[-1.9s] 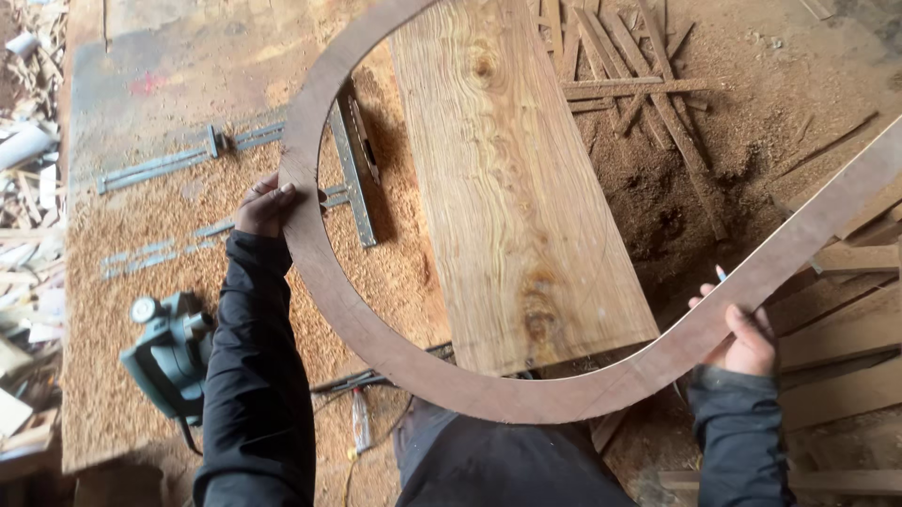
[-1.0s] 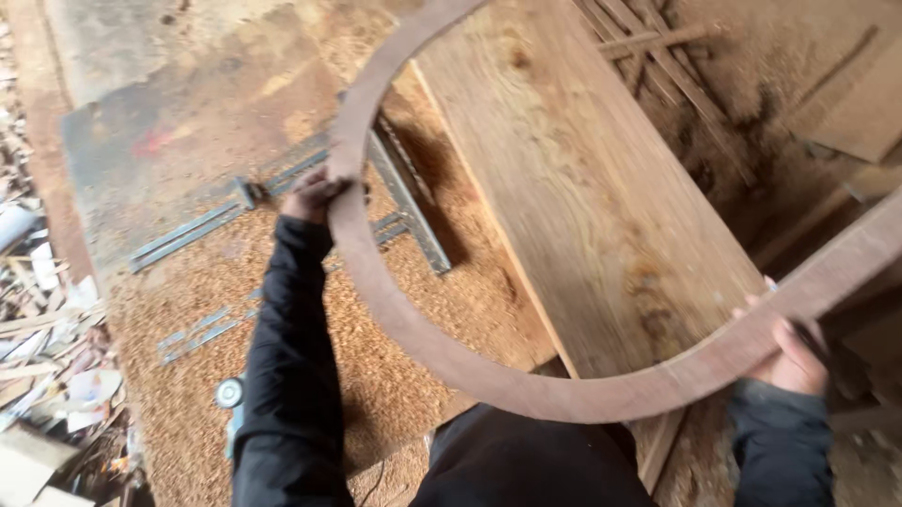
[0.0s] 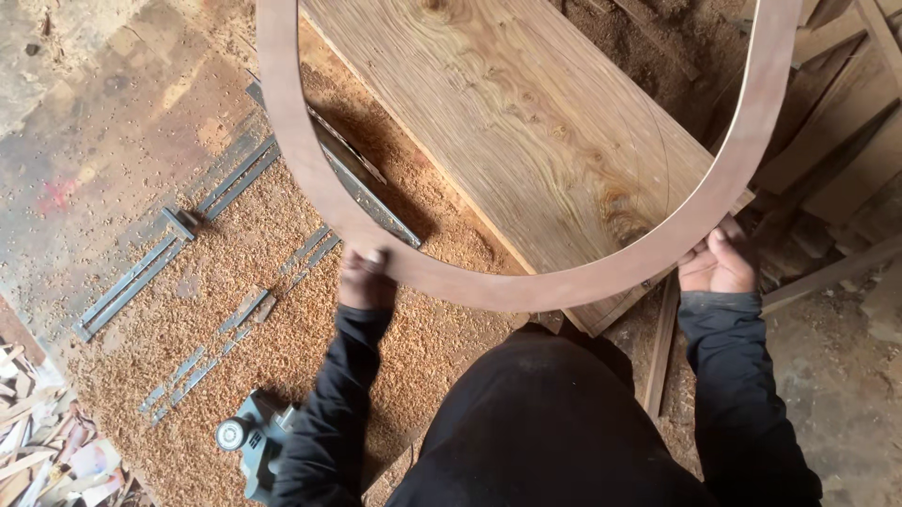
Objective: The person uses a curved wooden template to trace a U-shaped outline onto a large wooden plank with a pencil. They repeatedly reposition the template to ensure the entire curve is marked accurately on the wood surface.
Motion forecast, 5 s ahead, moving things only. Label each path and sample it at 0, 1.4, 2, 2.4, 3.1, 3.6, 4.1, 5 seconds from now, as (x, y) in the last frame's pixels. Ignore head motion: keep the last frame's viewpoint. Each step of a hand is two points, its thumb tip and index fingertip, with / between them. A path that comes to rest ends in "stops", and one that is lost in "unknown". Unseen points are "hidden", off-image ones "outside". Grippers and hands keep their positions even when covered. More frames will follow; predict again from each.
U-shaped wooden template: (543, 292) (540, 297) (561, 289) (593, 273) (593, 253) (592, 251) (599, 240) (599, 239)
left hand: (377, 251)/(369, 250) (453, 311)/(449, 295) (457, 308)/(450, 302) (480, 290)/(471, 281) (504, 267)/(501, 255) (502, 263)/(498, 256) (458, 244)/(452, 237) (457, 249)/(426, 238)
right hand: (717, 230)/(717, 212) (671, 220)/(673, 198) (684, 210)/(695, 188) (696, 210)/(708, 181) (681, 225)/(699, 197) (687, 221)/(700, 192) (693, 202)/(698, 181) (674, 180)/(675, 160)

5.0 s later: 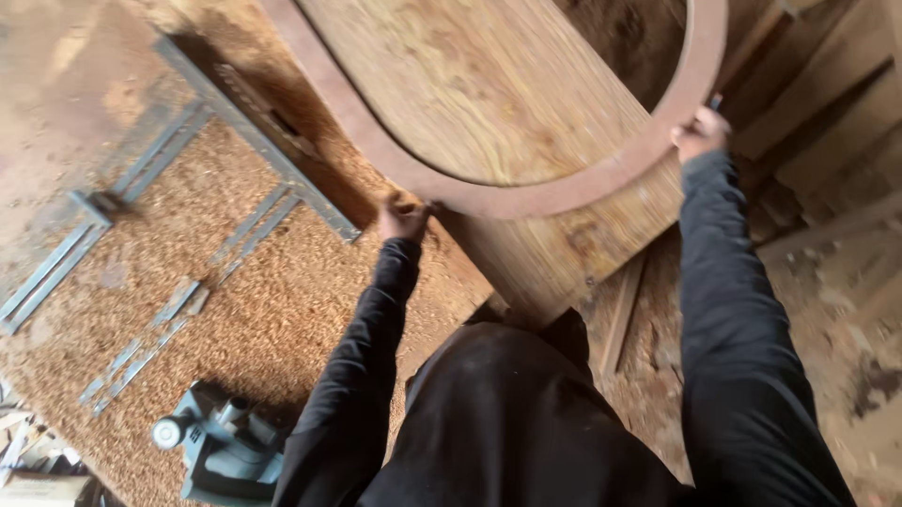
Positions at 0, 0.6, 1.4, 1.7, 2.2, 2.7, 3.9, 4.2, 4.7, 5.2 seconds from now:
U-shaped wooden template: (585, 187) (557, 192) (581, 187) (597, 176) (595, 177) (584, 37) outside (453, 134) (506, 223) (529, 245)
blue pencil: (715, 103) (706, 107) (693, 112) (718, 97) (762, 78) hidden (642, 263) (642, 260) (652, 252) (651, 256)
left hand: (433, 201)/(399, 190) (426, 200)/(369, 174) (423, 201)/(370, 183) (465, 232)/(444, 168) (457, 212)/(460, 171) (323, 82)/(354, 71) outside (240, 141)/(235, 88) (385, 257)/(404, 232) (420, 276)/(433, 251)
right hand: (669, 121)/(671, 98) (658, 129)/(663, 105) (651, 123)/(655, 101) (679, 129)/(692, 91) (704, 114)/(725, 65) outside (581, 296)/(627, 255) (583, 289)/(629, 251) (600, 278)/(627, 248) (603, 271)/(632, 245)

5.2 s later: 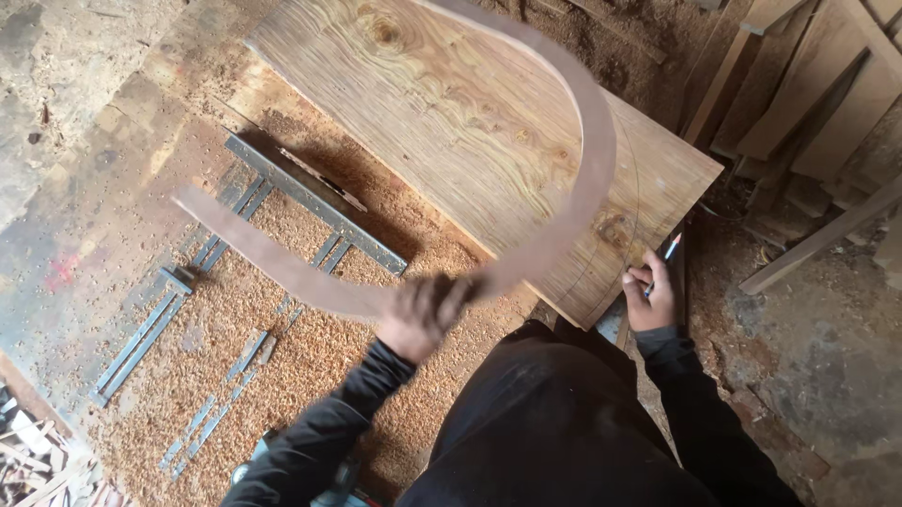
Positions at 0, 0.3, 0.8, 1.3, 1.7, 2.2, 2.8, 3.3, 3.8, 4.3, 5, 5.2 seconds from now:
U-shaped wooden template: (543, 251) (203, 52) (144, 213) (237, 132) (283, 1) outside (349, 88) (375, 167) (327, 49) (330, 23) outside outside
blue pencil: (668, 253) (654, 247) (596, 247) (572, 284) (561, 283) (549, 255) (574, 251) (784, 155) (748, 95) (701, 19) (667, 37) (665, 16)
left hand: (450, 294)/(458, 268) (260, 133)/(234, 99) (35, 6)/outside outside (287, 72)/(273, 48) (453, 222)/(412, 199) (523, 253)/(493, 247) (502, 280)/(471, 281) (490, 286)/(466, 284) (501, 282)/(483, 275) (501, 272)/(481, 269) (501, 268)/(490, 273)
right hand: (625, 276)/(648, 248) (610, 279)/(636, 245) (544, 317)/(582, 243) (559, 327)/(568, 304) (542, 319)/(555, 297) (529, 284)/(539, 266) (556, 274)/(564, 263) (740, 195)/(756, 168) (710, 125)/(724, 99) (659, 40)/(667, 38) (641, 48)/(638, 55) (651, 36)/(642, 34)

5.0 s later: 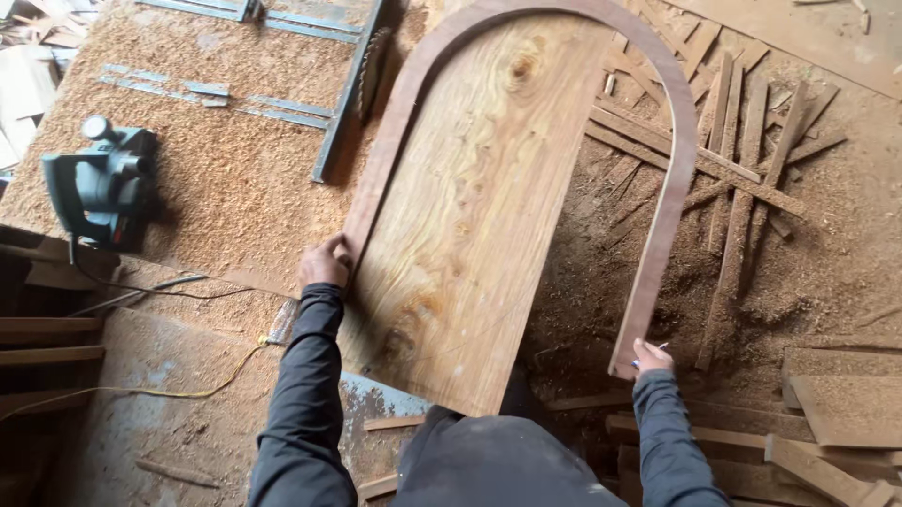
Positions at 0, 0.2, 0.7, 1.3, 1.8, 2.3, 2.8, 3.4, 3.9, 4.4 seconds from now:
U-shaped wooden template: (543, 4) outside (451, 12) (608, 8) (391, 178) (393, 90) outside outside outside outside
blue pencil: (658, 348) (681, 337) (716, 319) (716, 323) (719, 299) (715, 300) (722, 306) (739, 305) (735, 303) (723, 316)
left hand: (343, 258)/(340, 239) (345, 256)/(337, 248) (373, 269)/(348, 255) (370, 283)/(344, 264) (280, 290)/(271, 279) (369, 294)/(347, 277) (371, 298)/(352, 284) (376, 295)/(362, 281) stops
right hand: (633, 322)/(632, 324) (651, 328)/(655, 319) (682, 308)/(693, 308) (687, 318)/(694, 320) (685, 291)/(681, 296) (681, 288)/(683, 291) (685, 294)/(697, 299) (701, 293)/(710, 299) (695, 293)/(700, 295) (686, 298)/(695, 308)

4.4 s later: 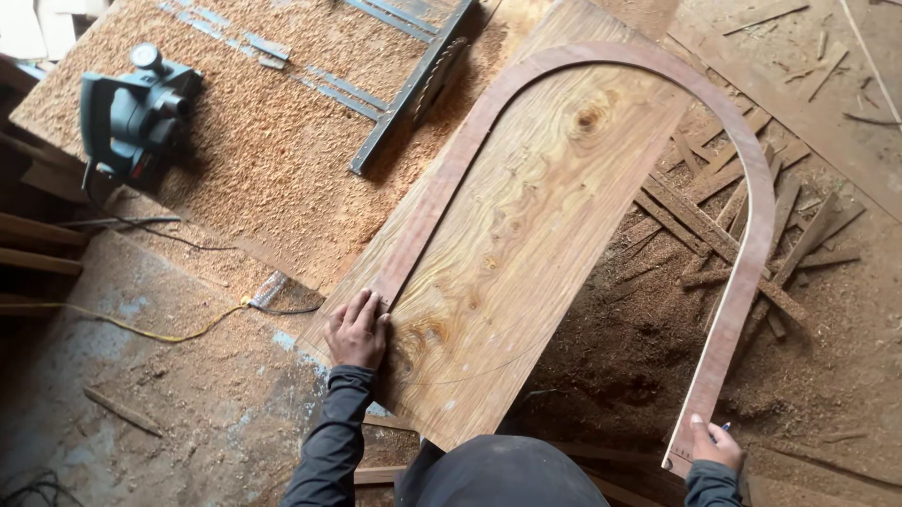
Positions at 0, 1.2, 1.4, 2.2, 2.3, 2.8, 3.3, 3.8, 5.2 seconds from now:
U-shaped wooden template: (627, 54) (469, 177) (481, 155) (541, 79) (555, 76) (665, 78) (645, 87) (648, 85) (676, 86)
blue pencil: (724, 428) (735, 447) (736, 450) (718, 434) (715, 432) (705, 423) (715, 412) (717, 401) hidden
left hand: (386, 314)/(375, 295) (404, 250)/(420, 222) (413, 258)/(421, 232) (402, 267)/(419, 229) (404, 270)/(419, 230) (386, 277)/(411, 240) (414, 274)/(421, 257) (422, 266)/(431, 248) (397, 266)/(422, 248)
right hand: (693, 400)/(697, 410) (700, 430)/(698, 429) (701, 426)/(704, 430) (693, 417)/(703, 420) (695, 418)/(687, 424) (700, 389)/(691, 388) (707, 381)/(701, 380) (708, 361)/(709, 371) (704, 342)/(698, 359)

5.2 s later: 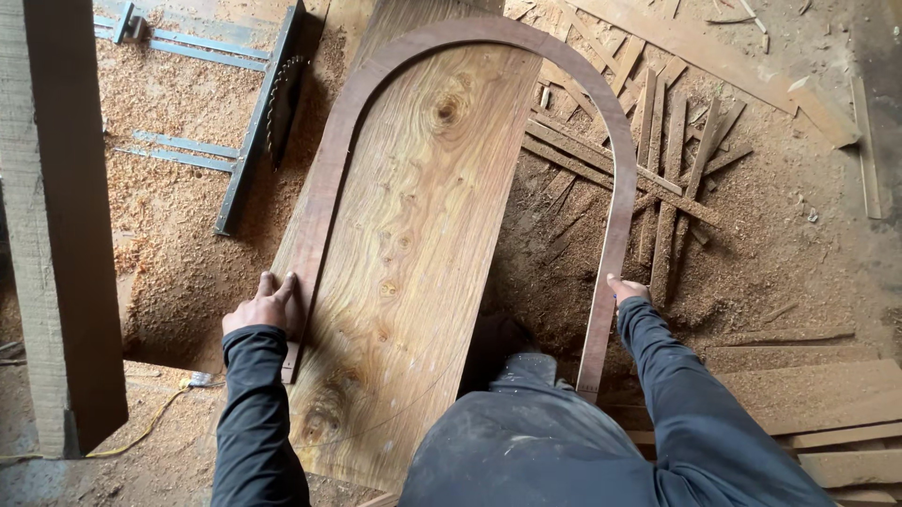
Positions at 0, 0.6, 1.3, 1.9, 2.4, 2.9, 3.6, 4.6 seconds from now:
U-shaped wooden template: (486, 28) (484, 32) (491, 37) (478, 49) (438, 58) (457, 359) (499, 452) (437, 485)
blue pencil: hidden (656, 249) (659, 160) (643, 142) (627, 124) (545, 221) (538, 247) (491, 469)
left hand: (268, 304)/(293, 275) (271, 313)/(289, 270) (275, 332)/(292, 286) (298, 347)/(279, 296) (318, 434)/(275, 408) outside outside outside
right hand: (606, 269)/(607, 286) (608, 237)/(640, 238) (608, 169)/(643, 158) (592, 166)/(617, 150) (599, 151)/(611, 126) (535, 264)/(539, 243) (518, 298)/(535, 282) (510, 484)/(481, 465)

